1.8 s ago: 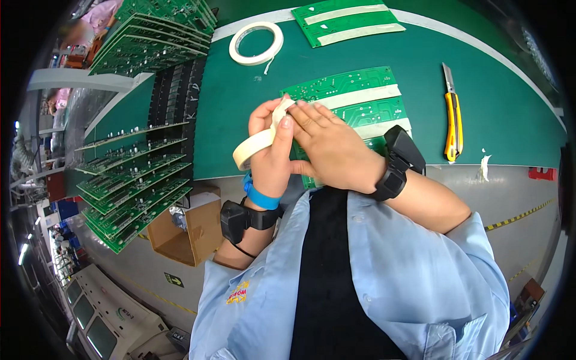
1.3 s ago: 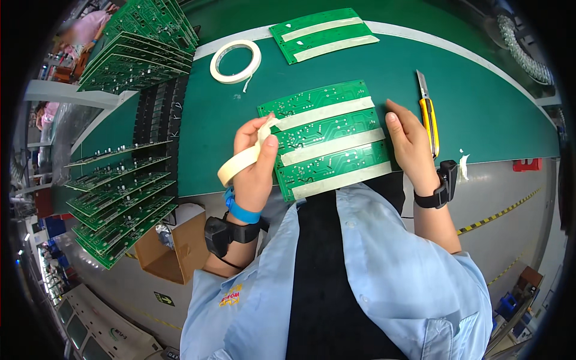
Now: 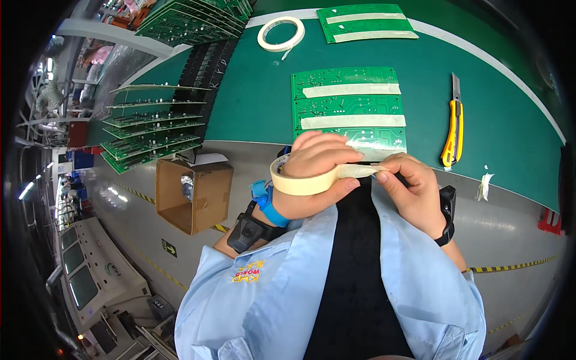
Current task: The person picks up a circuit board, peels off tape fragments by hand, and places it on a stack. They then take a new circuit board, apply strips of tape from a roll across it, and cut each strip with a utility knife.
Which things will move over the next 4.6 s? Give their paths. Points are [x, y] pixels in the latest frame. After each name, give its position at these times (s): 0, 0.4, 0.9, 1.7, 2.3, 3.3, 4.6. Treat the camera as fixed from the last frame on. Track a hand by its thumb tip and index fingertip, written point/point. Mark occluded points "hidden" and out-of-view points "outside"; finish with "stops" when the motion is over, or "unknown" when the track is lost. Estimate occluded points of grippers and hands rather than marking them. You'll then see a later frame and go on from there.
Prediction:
beige masking tape roll: [304, 175] [314, 170] [278, 133] [492, 68] [486, 84] [475, 74] [475, 74]
white tape roll: [281, 33] [281, 33] [281, 33] [281, 33] [284, 33] [297, 74] [289, 94]
left hand: [351, 186]/[359, 157] [360, 167]/[361, 161] [345, 170]/[333, 103] [355, 130]/[369, 100] [296, 50]/[292, 41] [334, 104]/[316, 57] [344, 109]/[340, 100]
right hand: [377, 177]/[376, 173] [392, 165]/[390, 162] [383, 140]/[383, 144] [490, 80]/[500, 75] [483, 98]/[489, 77] [339, 123]/[344, 87] [352, 115]/[354, 127]

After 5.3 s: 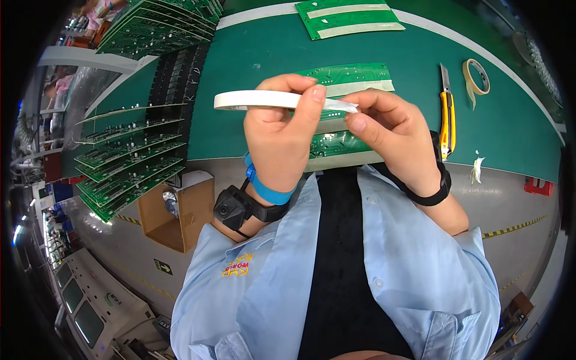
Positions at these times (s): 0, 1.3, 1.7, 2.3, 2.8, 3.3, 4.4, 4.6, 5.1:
white tape roll: [268, 100] [290, 121] [272, 126] [273, 148] [268, 144] [259, 108] [289, 104] [292, 112] [285, 123]
left hand: [319, 94]/[309, 81] [344, 136]/[321, 61] [342, 126]/[337, 86] [343, 120]/[343, 118] [331, 112]/[324, 109] [297, 94]/[295, 83] [327, 104]/[324, 89] [338, 115]/[335, 97] [342, 129]/[337, 100]
right hand: [346, 119]/[335, 105] [358, 107]/[346, 79] [346, 126]/[347, 117] [350, 121]/[359, 123] [365, 100]/[349, 95] [480, 132]/[502, 109] [463, 138]/[459, 126] [379, 123]/[372, 109] [341, 116]/[346, 116]

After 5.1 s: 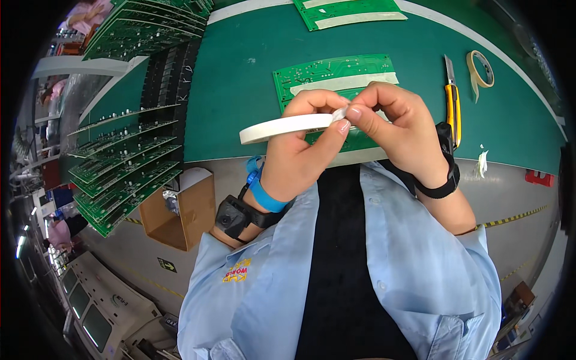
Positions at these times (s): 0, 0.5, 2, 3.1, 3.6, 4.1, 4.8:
white tape roll: [285, 127] [243, 132] [231, 88] [229, 58] [237, 64] [236, 64] [240, 76]
left hand: [345, 127]/[339, 97] [279, 113]/[201, 73] [288, 75]/[278, 79] [289, 65]/[275, 65] [293, 64]/[279, 66] [292, 64]/[278, 69] [294, 70]/[261, 45]
right hand: [344, 114]/[349, 113] [350, 109]/[358, 115] [324, 68]/[330, 56] [319, 74]/[320, 69] [320, 74]/[320, 71] [313, 83]/[304, 75] [319, 78]/[313, 73]

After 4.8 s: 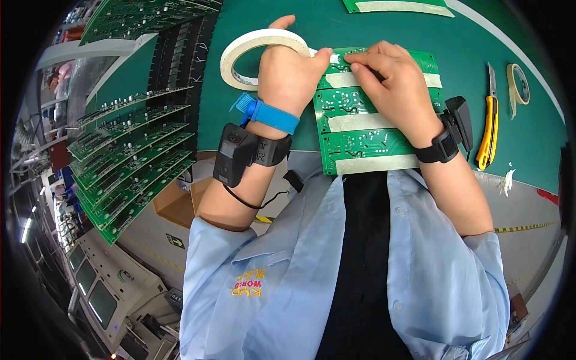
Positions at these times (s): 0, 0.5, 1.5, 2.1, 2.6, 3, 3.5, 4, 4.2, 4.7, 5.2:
white tape roll: [264, 57] [268, 59] [269, 59] [263, 56] [264, 57] [263, 58] [266, 63] [272, 69] [274, 65] [271, 62] [274, 72]
left hand: [328, 55]/[290, 23] [329, 57]/[301, 23] [330, 55]/[308, 26] [323, 53]/[296, 23] [326, 53]/[297, 23] [326, 53]/[298, 23] [326, 55]/[303, 26] [322, 58]/[304, 21] [324, 62]/[319, 28] [328, 63]/[317, 30] [327, 70]/[319, 47]
right hand: [358, 67]/[351, 60] [355, 69]/[349, 61] [354, 73]/[346, 64] [353, 76]/[343, 63] [356, 77]/[340, 61] [360, 76]/[342, 59] [360, 78]/[338, 62] [362, 76]/[338, 61] [359, 78]/[337, 62] [362, 82]/[338, 61] [363, 85]/[341, 62]

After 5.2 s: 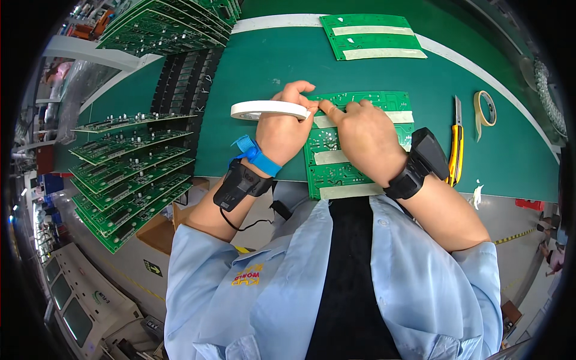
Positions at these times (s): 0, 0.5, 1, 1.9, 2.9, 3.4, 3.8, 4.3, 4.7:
white tape roll: [269, 110] [271, 118] [242, 133] [268, 112] [271, 111] [270, 112] [268, 113] [275, 153] [292, 190]
left hand: [314, 110]/[309, 89] [315, 115]/[310, 110] [289, 109]/[270, 89] [287, 72]/[299, 71] [289, 75]/[300, 76] [287, 74]/[300, 75] [286, 79]/[298, 76] [327, 150]/[327, 120] [345, 183]/[347, 157]
right hand: [344, 123]/[326, 103] [345, 123]/[327, 104] [356, 111]/[337, 93] [333, 102]/[334, 94] [349, 116]/[331, 104] [353, 122]/[330, 103] [363, 115]/[345, 101] [361, 149]/[354, 131] [382, 154]/[374, 152]

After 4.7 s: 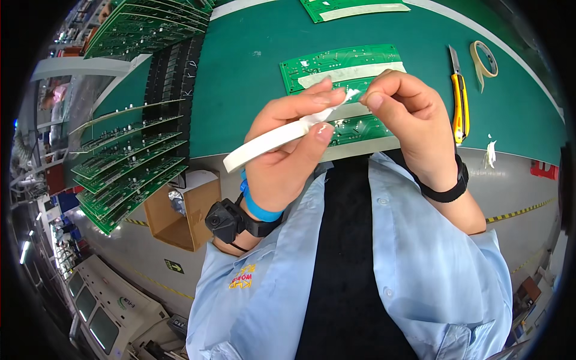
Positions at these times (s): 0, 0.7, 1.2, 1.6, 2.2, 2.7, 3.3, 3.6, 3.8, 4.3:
white tape roll: [268, 144] [284, 143] [261, 172] [253, 129] [261, 130] [257, 139] [256, 129] [256, 128] [258, 132] [256, 138]
left hand: [328, 131]/[322, 100] [347, 132]/[319, 82] [334, 122]/[329, 116] [282, 93]/[293, 90] [314, 102]/[319, 91] [326, 108]/[327, 101] [305, 100]/[317, 93] [311, 106]/[318, 101] [317, 108]/[321, 99] [323, 109]/[323, 100]
right hand: [367, 96]/[359, 98] [370, 105]/[366, 100] [363, 125]/[368, 130] [355, 104]/[352, 84] [342, 107]/[341, 109] [339, 115]/[345, 116] [327, 104]/[327, 93] [328, 98]/[329, 91] [330, 100]/[332, 96] [334, 98]/[333, 94]

